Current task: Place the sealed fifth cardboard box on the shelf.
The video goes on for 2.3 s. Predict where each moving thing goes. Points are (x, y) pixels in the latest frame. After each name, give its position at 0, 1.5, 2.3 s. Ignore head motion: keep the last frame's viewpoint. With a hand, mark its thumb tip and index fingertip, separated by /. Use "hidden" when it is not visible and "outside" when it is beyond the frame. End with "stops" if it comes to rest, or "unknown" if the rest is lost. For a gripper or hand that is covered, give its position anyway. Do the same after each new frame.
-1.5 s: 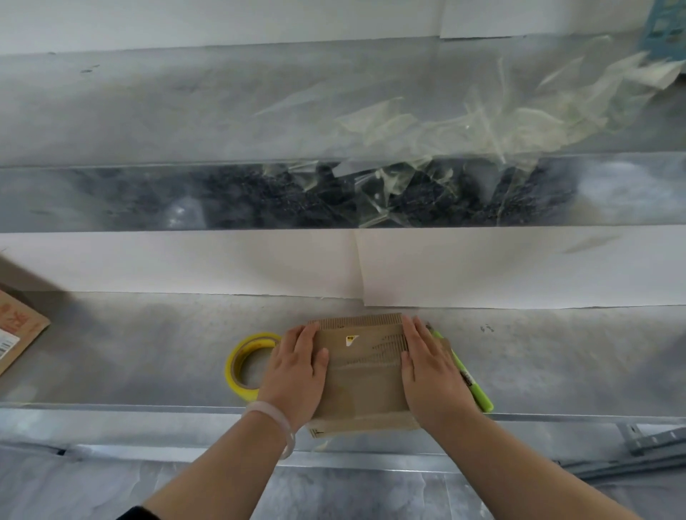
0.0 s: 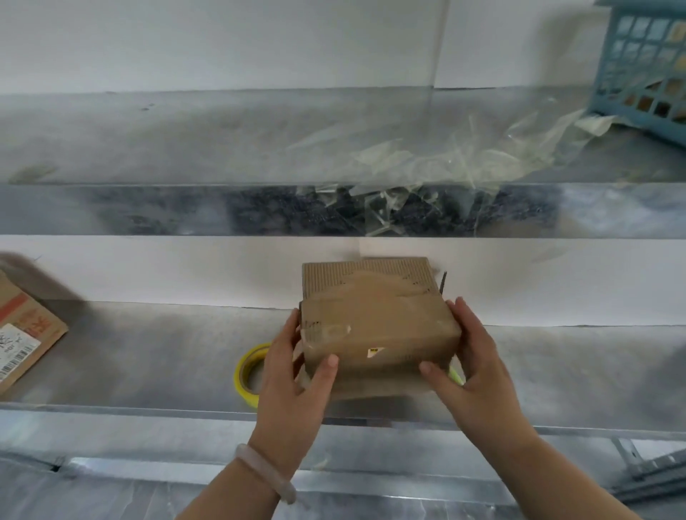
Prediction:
small brown cardboard box: (377, 327) (174, 374) outside
left hand: (336, 355)/(306, 309) (40, 425)/(57, 402) outside
right hand: (421, 367)/(453, 302) (275, 333)/(273, 329) (22, 363)/(51, 361)

